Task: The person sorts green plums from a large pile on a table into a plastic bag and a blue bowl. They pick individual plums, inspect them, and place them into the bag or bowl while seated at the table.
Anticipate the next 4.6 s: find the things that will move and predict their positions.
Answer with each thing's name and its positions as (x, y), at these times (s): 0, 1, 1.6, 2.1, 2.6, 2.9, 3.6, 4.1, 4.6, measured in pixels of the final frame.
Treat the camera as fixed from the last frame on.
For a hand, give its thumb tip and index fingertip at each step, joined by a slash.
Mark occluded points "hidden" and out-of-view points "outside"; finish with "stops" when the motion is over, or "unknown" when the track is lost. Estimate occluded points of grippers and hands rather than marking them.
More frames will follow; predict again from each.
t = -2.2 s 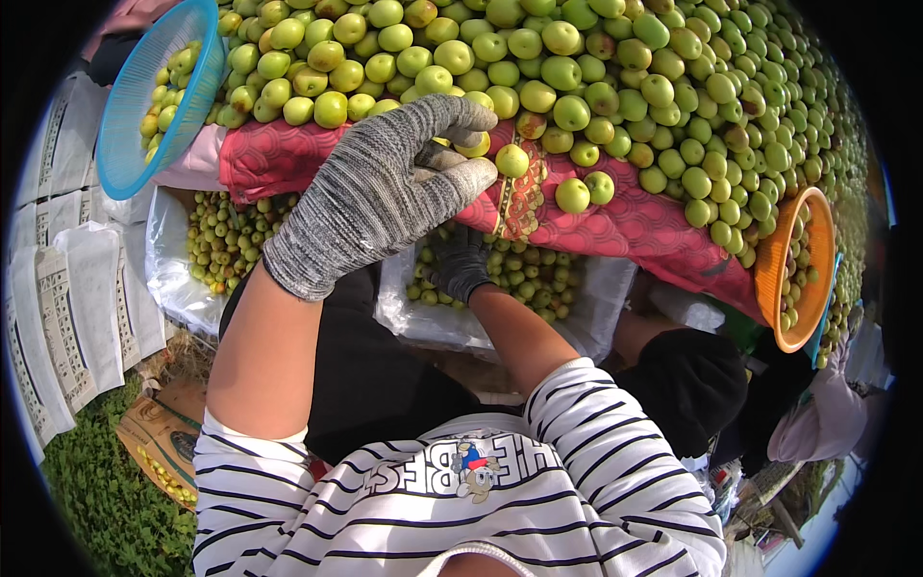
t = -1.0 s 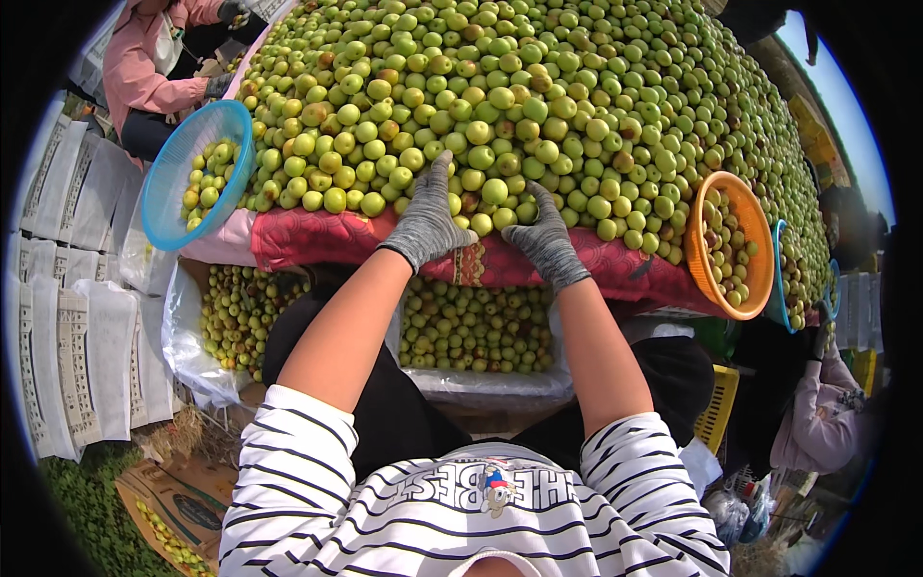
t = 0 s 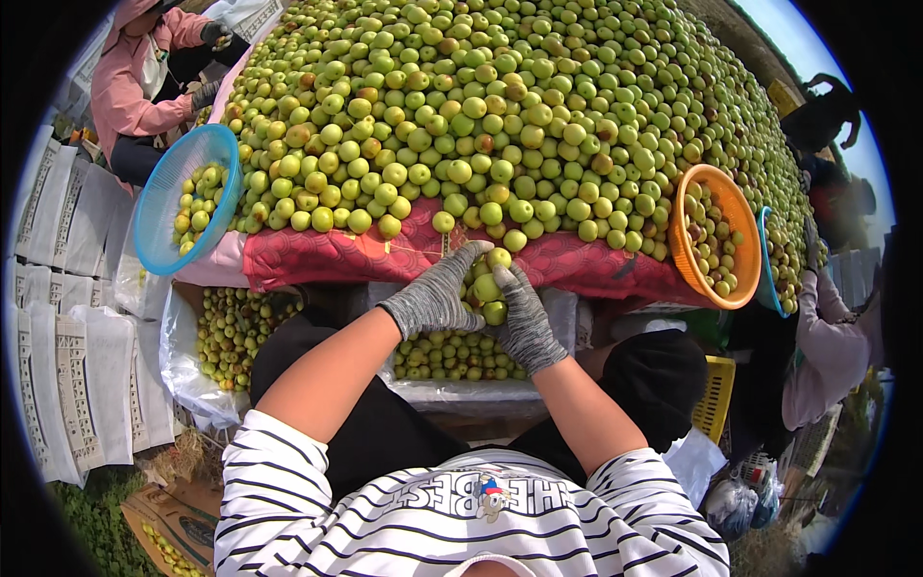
handful of yellow-green plums: hidden hidden hidden (427, 201) (432, 210) (447, 221) (191, 218) (187, 226) (187, 226)
left hand: (481, 326)/(488, 246) (460, 246)/(470, 211) (461, 254)/(453, 225) (443, 179)/(438, 180) (425, 171)/(441, 186) (452, 184)/(467, 170) (172, 224)/(190, 200) (475, 284)/(449, 208) (508, 266)/(481, 183)
right hand: (499, 267)/(486, 258) (497, 223)/(499, 209) (498, 181)/(519, 159) (515, 131)/(525, 107) (593, 136)/(601, 111) (512, 165)/(526, 149) (566, 179)/(568, 162) (529, 269)/(552, 224) (515, 244)/(529, 201)

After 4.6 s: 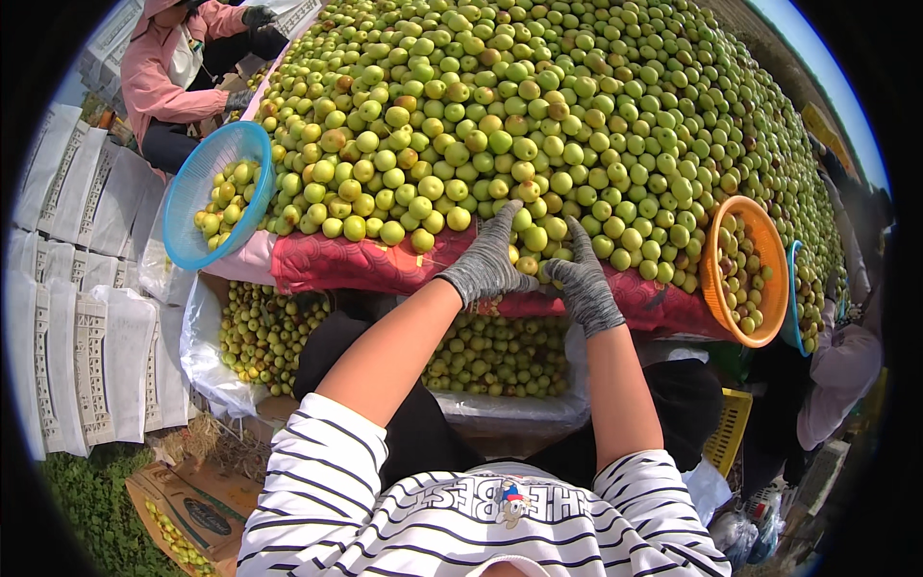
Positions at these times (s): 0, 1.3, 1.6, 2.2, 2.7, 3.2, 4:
handful of green plums: (539, 245) (509, 368) hidden hidden hidden hidden hidden
left hand: (539, 288)/(518, 202) (488, 391)/(505, 342) (464, 277)/(470, 249) (392, 214)/(398, 196) (415, 230)/(418, 207) (468, 286)/(465, 262) (291, 381)/(293, 357)
right hand: (548, 267)/(564, 222) (527, 370)/(528, 347) (474, 381)/(480, 346) (522, 383)/(525, 355) (530, 306)/(545, 286) (500, 323)/(512, 310) (248, 195)/(263, 193)

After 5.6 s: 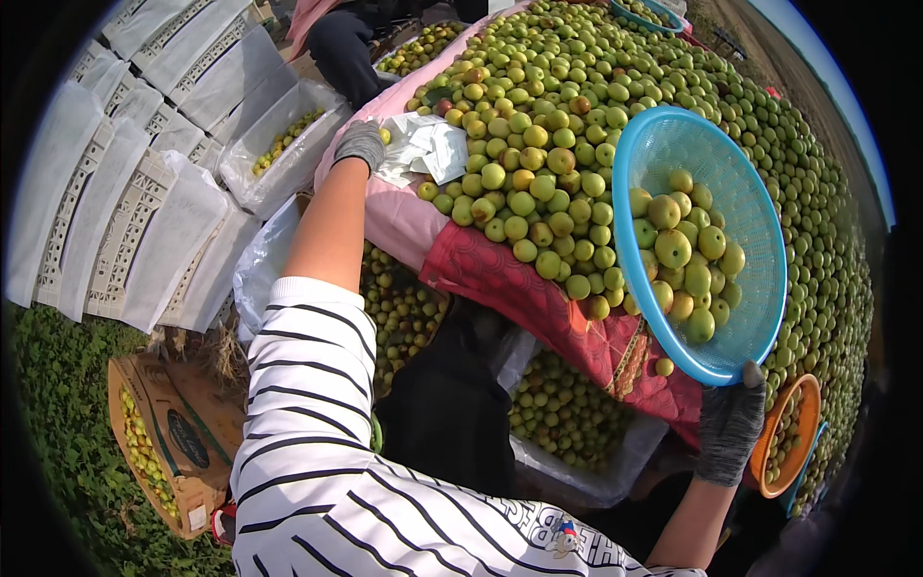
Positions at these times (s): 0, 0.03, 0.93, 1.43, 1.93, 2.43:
blue plastic basket: (698, 245) (700, 246) (705, 275) (560, 161) (378, 138) (394, 147)
white paper slips: (404, 153) (404, 153) (409, 136) (365, 176) (346, 317) (443, 308)
left hand: (381, 139)/(374, 133) (380, 138)/(374, 132) (452, 154)/(442, 143) (364, 183)/(362, 182) (341, 324)/(338, 317) (426, 314)/(428, 307)
right hand: (752, 365)/(741, 346) (753, 365)/(742, 346) (745, 397)/(735, 372) (658, 256)/(638, 240) (427, 176)/(426, 177) (484, 268)/(476, 271)

